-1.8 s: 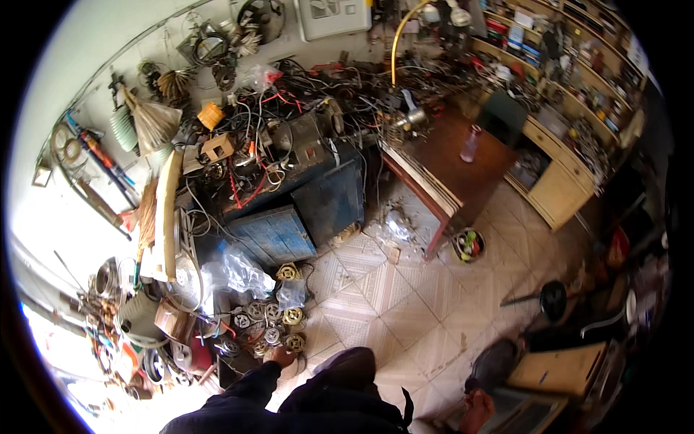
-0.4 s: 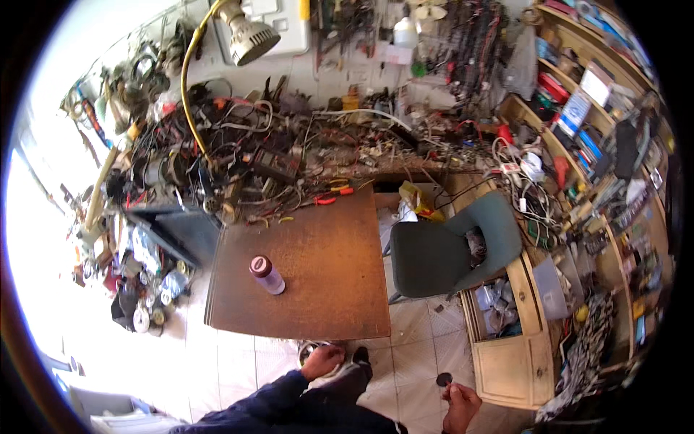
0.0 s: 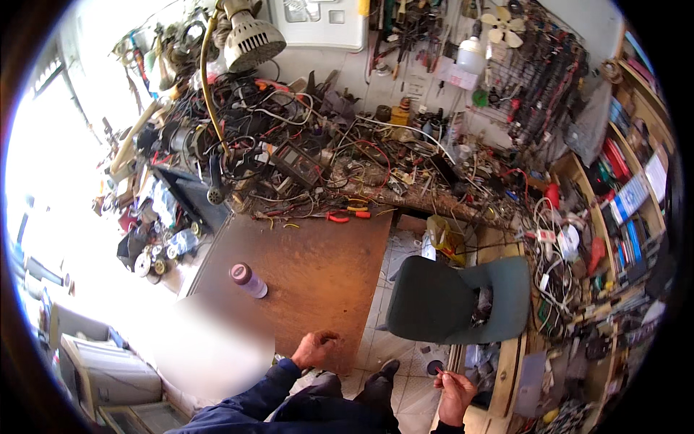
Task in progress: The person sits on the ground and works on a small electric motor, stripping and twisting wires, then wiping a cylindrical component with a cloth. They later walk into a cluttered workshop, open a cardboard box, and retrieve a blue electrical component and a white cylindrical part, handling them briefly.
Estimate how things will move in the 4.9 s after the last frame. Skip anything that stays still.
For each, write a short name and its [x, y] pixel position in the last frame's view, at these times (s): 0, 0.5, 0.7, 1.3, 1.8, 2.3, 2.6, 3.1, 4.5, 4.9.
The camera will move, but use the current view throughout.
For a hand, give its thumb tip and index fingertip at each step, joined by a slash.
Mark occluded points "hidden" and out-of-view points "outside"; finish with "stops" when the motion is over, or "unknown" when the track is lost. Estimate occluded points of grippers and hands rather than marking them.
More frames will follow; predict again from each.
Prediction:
black cylindrical capacitor with red wires: [435, 368] [461, 295] [463, 277] [470, 227] [464, 224] [444, 310] [375, 376] hidden [89, 382] [65, 338]
grey cloth: [338, 106] [338, 106] [338, 106] [332, 105] [382, 60] [408, 377] outside outside [84, 391] [66, 350]
left hand: [332, 344]/[334, 339] [341, 286]/[340, 283] [349, 220]/[346, 216] [346, 117]/[339, 114] [370, 50]/[365, 39] [365, 360]/[350, 340] outside outside [95, 394]/[92, 389] [77, 360]/[76, 350]
right hand: [445, 375]/[443, 373] [473, 295]/[470, 295] [474, 275]/[472, 275] [479, 226]/[476, 232] [479, 222]/[476, 232] [456, 302]/[450, 302] [387, 370]/[382, 370] outside [84, 373]/[84, 373] [65, 332]/[65, 331]

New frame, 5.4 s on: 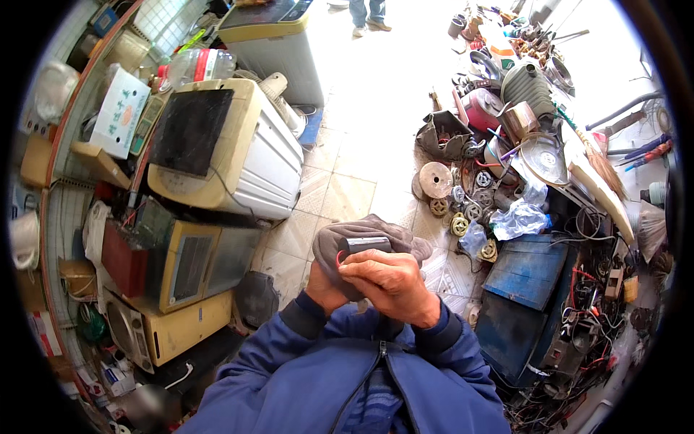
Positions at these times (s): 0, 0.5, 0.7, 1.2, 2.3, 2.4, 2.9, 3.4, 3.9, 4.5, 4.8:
black cylindrical capacitor with red wires: [367, 246] [387, 76] [405, 47] [424, 1] outside stops
grey cloth: [363, 234] [390, 69] [405, 42] outside outside outside outside outside outside stops
left hand: [335, 235]/[368, 231] [371, 66]/[391, 66] [390, 37]/[406, 41] outside outside outside outside outside outside outside outside
right hand: [352, 277]/[347, 268] [397, 97]/[416, 71] [399, 57]/[424, 58] [425, 8]/[434, 8] outside outside outside outside stops

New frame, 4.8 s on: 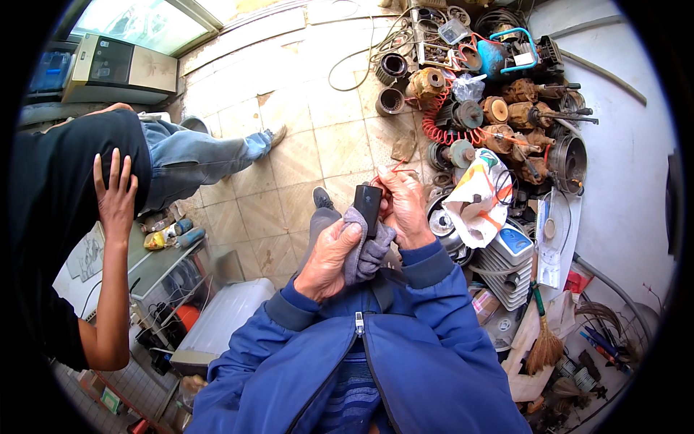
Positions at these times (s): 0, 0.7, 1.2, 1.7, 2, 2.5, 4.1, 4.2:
grey cloth: [368, 250] [367, 254] [366, 256] [358, 253] [343, 221] [340, 196] [355, 240] [355, 240]
left hand: [358, 224]/[376, 216] [356, 224]/[376, 223] [354, 224]/[376, 224] [347, 221]/[368, 215] [334, 215]/[353, 210] [351, 217]/[349, 194] [347, 227]/[355, 212] [347, 227]/[354, 212]
right hand: [384, 167]/[380, 184] [385, 172]/[382, 181] [386, 173]/[380, 182] [380, 181]/[377, 190] [397, 177]/[394, 186] [378, 181]/[377, 187] [372, 183]/[361, 195] [371, 183]/[360, 195]

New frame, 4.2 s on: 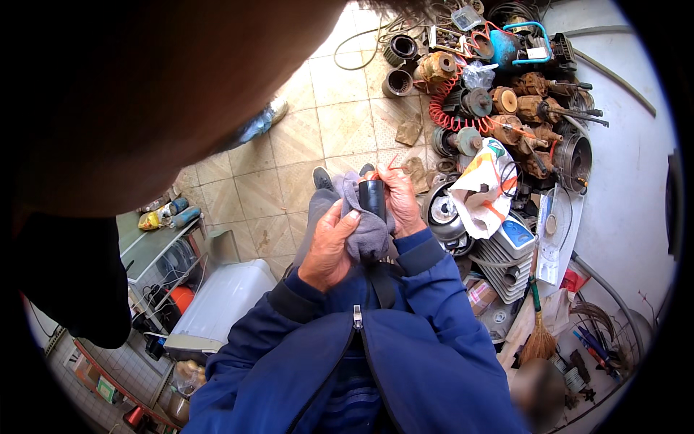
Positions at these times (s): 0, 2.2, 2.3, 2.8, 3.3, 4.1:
black cylindrical capacitor with red wires: [372, 201] [353, 81] [345, 65] outside outside outside
grey cloth: [364, 226] [356, 115] [347, 99] [314, 5] outside outside
left hand: [357, 211]/[365, 195] [364, 89]/[363, 86] [356, 68]/[357, 69] outside outside outside
right hand: [383, 164]/[370, 176] [367, 45]/[371, 58] [361, 30]/[365, 43] outside outside outside

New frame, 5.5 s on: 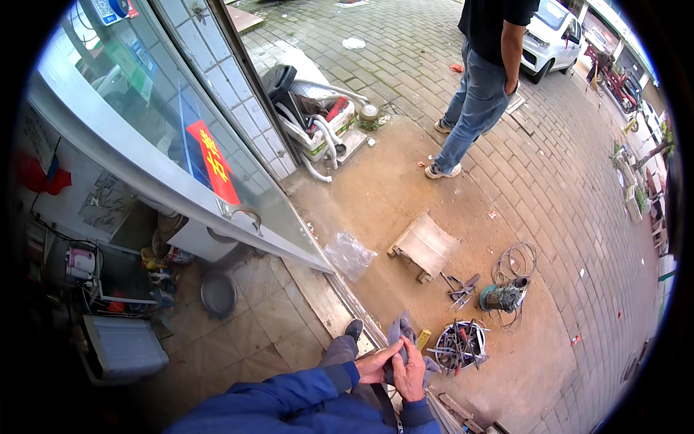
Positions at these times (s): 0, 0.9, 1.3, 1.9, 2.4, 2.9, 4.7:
grey cloth: [403, 345] [365, 354] [398, 367] [456, 361] hidden hidden hidden
left hand: [399, 339]/[413, 352] [368, 343]/[378, 346] [397, 376]/[396, 371] [279, 390]/[278, 391] [258, 433]/[261, 432] outside outside
right hand: [393, 355]/[404, 339] [367, 378]/[382, 350] [415, 379]/[421, 371] [416, 381]/[427, 379] [319, 367]/[322, 362] [240, 353]/[242, 353] [120, 399]/[119, 397]

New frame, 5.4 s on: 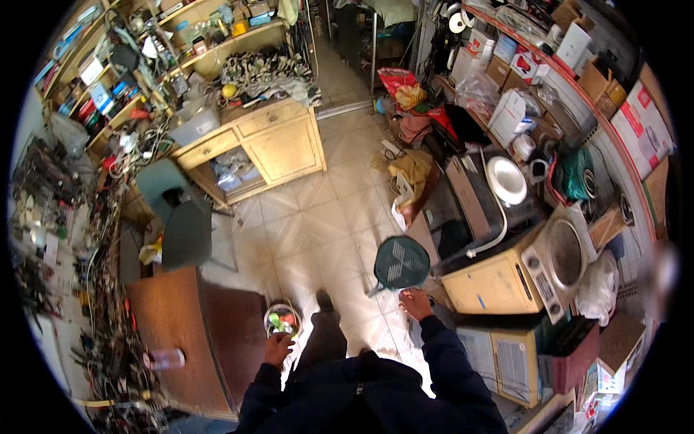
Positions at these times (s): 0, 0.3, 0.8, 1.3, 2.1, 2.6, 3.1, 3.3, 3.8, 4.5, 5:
left hand: [288, 336]/[289, 335] [296, 232]/[296, 234] [379, 108]/[378, 109] [377, 64]/[376, 67] [322, 42]/[322, 46] [294, 41]/[294, 43] [283, 15]/[283, 17] [279, 13]/[279, 14] outside [237, 8]/[236, 9] [217, 19]/[217, 21]
right hand: [400, 294]/[401, 298] [396, 286]/[401, 286] [404, 228]/[405, 234] [384, 55]/[384, 57] [343, 30]/[344, 33] [313, 16]/[314, 18] [311, 10]/[311, 12] [302, 7]/[302, 8] [283, 6]/[284, 8] [246, 14]/[246, 16] [206, 27]/[204, 30]

